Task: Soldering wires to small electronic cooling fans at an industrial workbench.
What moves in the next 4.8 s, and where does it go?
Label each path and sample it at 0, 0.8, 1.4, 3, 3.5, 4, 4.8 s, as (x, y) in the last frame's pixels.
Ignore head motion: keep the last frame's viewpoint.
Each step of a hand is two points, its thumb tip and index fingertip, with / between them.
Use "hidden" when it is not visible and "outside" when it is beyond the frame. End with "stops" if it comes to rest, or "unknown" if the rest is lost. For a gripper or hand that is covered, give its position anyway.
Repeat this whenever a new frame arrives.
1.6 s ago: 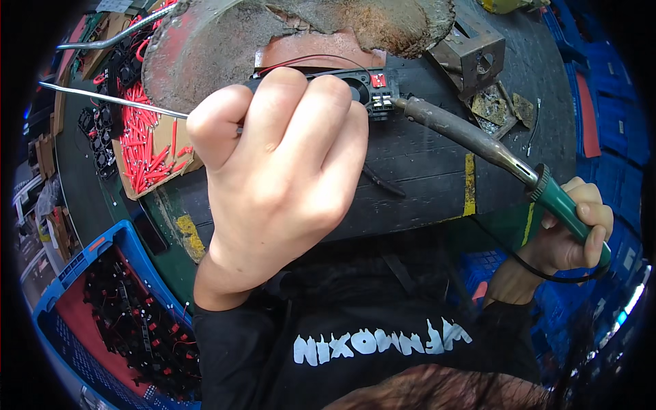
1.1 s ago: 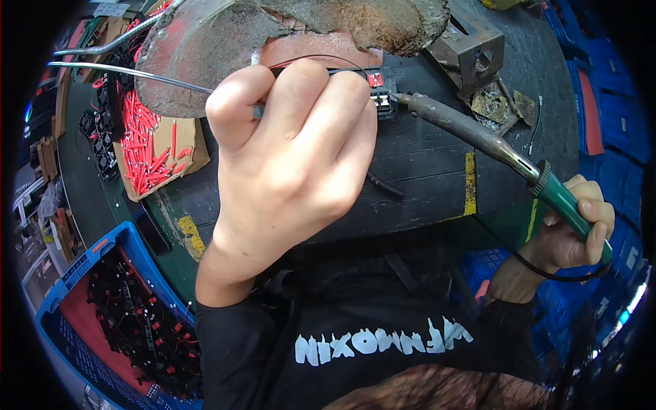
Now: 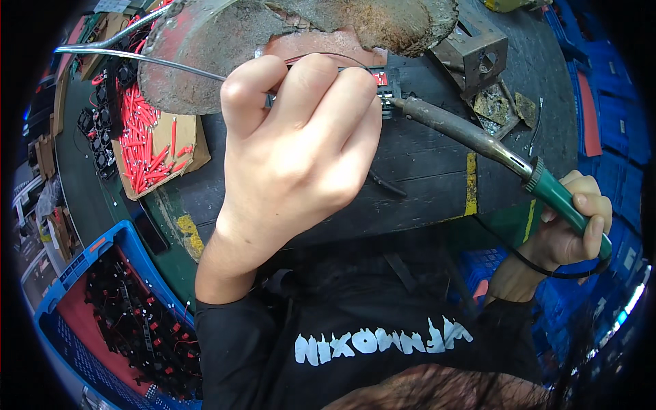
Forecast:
green-handled soldering iron: (502, 155) (527, 165) (542, 190) (518, 162) (507, 162) (499, 155) (499, 155)
long silver solder wire: (210, 76) (144, 194) (138, 237) (139, 229) stops
short red wire: hidden hidden hidden (203, 183) (362, 101) (371, 98) (371, 95)
left hand: (348, 123)/(364, 100) (287, 180)/(281, 165) (255, 254)/(243, 249) (218, 203)/(195, 157) (363, 96)/(360, 73) (361, 93)/(356, 75) (369, 91)/(362, 76)
right hand: (598, 226)/(576, 196) (599, 246)/(583, 219) (591, 255)/(580, 229) (586, 228)/(571, 206) (590, 230)/(569, 203) (593, 217)/(569, 190) (592, 224)/(568, 194)

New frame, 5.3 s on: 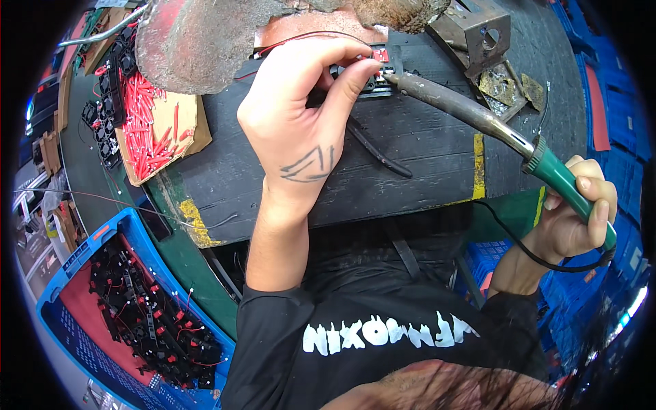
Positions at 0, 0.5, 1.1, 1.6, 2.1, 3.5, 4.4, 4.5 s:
green-handled soldering iron: (506, 135) (507, 136) (509, 137) (509, 137) (508, 140) (512, 148) stops
short red wire: (369, 67) (371, 68) (376, 65) (381, 59) (379, 61) (373, 62) (348, 77) (346, 75)
left hand: (369, 63)/(360, 46) (369, 64)/(360, 48) (378, 63)/(369, 49) (384, 62)/(376, 47) (384, 63)/(376, 48) (378, 53)/(366, 41) (341, 74)/(302, 34) (343, 78)/(312, 41)
right hand: (604, 211)/(579, 176) (604, 210)/(578, 176) (604, 212)/(580, 178) (603, 215)/(579, 180) (601, 217)/(577, 183) (576, 186)/(560, 174) (589, 201)/(567, 179) (593, 202)/(570, 177)

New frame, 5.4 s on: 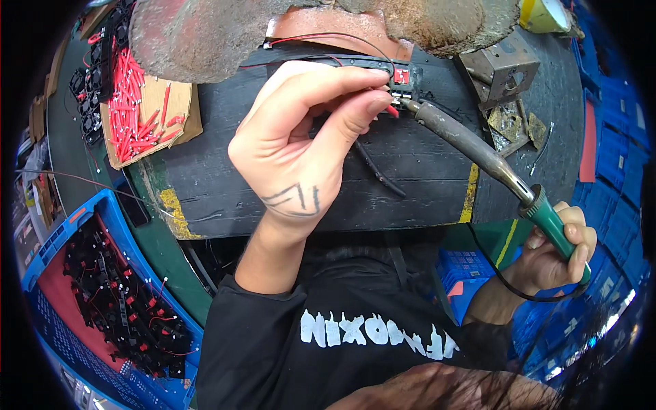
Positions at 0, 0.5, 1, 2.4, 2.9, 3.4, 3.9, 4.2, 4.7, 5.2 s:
short red wire: (388, 107) (391, 91) (395, 87) (405, 85) (405, 86) hidden hidden hidden hidden hidden
left hand: (374, 93)/(374, 72) (376, 92)/(373, 69) (384, 95)/(382, 72) (388, 93)/(390, 73) (389, 93)/(387, 75) (402, 97)/(400, 79) (403, 101)/(403, 81) (400, 98)/(399, 78) stops

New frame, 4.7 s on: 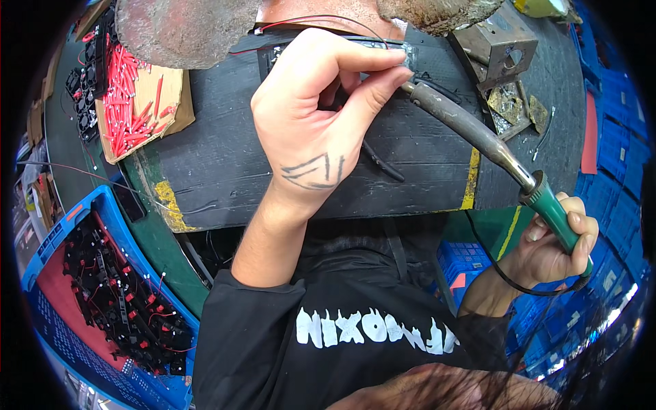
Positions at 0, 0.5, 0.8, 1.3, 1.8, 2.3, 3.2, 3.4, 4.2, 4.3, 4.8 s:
green-handled soldering iron: (512, 167) (513, 167) (517, 166) (514, 155) (506, 156) (501, 148) (503, 140) (503, 142) (504, 142) (505, 141) (513, 133)
short red wire: hidden hidden hidden (399, 70) (405, 66) (397, 45) (383, 85) (385, 87) (384, 83) (384, 83) (398, 86)
left hand: (396, 75)/(394, 53) (394, 74)/(392, 53) (392, 74)/(389, 52) (389, 67)/(383, 50) (390, 37)/(367, 14) (389, 39)/(370, 18) (384, 69)/(380, 60) (383, 77)/(376, 72) (384, 74)/(376, 71) (386, 74)/(378, 71) (254, 149)/(254, 124)
right hand: (586, 244)/(571, 215) (587, 245)/(572, 216) (588, 239)/(570, 213) (569, 196)/(556, 183) (567, 202)/(553, 187) (562, 198)/(546, 181) (562, 195)/(548, 176) (563, 195)/(549, 176) (563, 196)/(549, 178) (563, 196)/(550, 177) (564, 191)/(551, 171)

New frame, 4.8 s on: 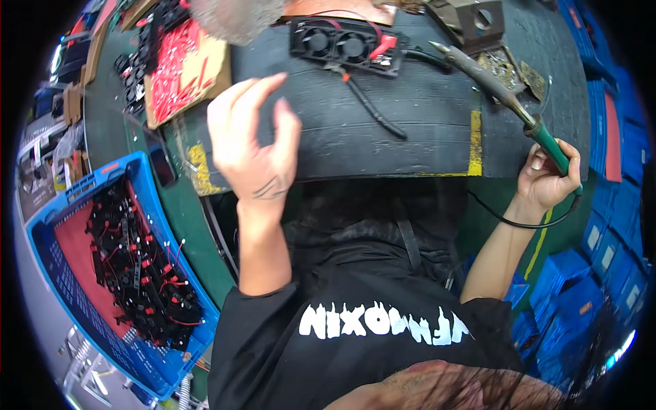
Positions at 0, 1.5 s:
green-handled soldering iron: (518, 109) (542, 134)
long silver solder wire: (156, 138) (242, 41)
left hand: (274, 103)/(275, 80) (354, 51)/(360, 31)
right hand: (577, 163)/(559, 142) (608, 187)/(593, 169)

